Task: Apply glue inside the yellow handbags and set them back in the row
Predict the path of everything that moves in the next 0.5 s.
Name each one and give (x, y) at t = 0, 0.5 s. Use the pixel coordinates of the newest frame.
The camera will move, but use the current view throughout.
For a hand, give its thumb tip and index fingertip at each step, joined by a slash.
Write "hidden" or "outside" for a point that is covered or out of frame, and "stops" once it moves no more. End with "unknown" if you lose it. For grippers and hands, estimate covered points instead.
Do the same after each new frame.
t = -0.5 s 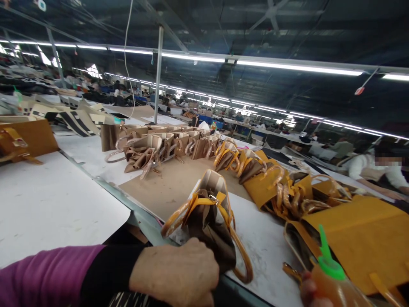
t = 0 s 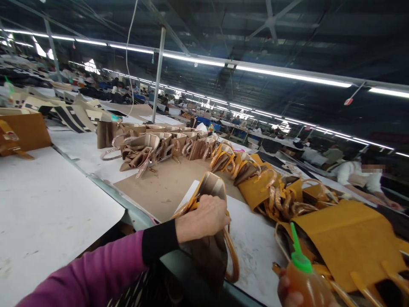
left hand: (229, 220)/(218, 216) (197, 205)/(196, 210)

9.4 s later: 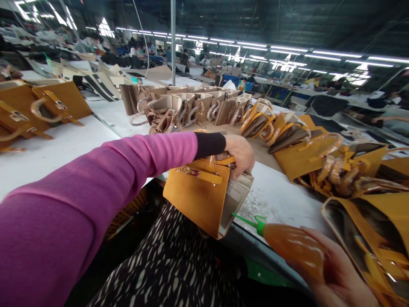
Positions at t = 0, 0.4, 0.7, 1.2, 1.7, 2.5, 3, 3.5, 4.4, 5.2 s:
left hand: (230, 178)/(237, 178) (231, 176)/(239, 178) (248, 152)/(262, 152) unknown
right hand: (294, 258)/(300, 235) (280, 264)/(282, 238) (293, 235)/(299, 220) (271, 215)/(279, 205) (263, 210)/(274, 201) (264, 215)/(269, 207) (263, 218)/(267, 209) (262, 218)/(265, 209) (260, 222)/(261, 211) (254, 230)/(255, 214)

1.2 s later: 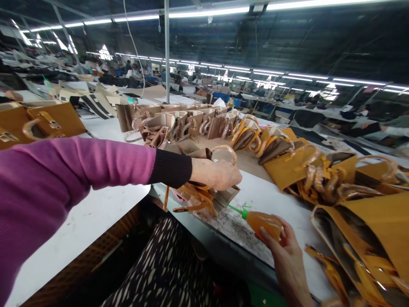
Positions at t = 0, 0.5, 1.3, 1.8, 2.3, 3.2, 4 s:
right hand: (263, 228)/(271, 217) (256, 223)/(266, 213) (257, 228)/(262, 220) (256, 232)/(261, 222) (255, 232)/(258, 222) (252, 236)/(254, 224) (245, 245)/(247, 228)

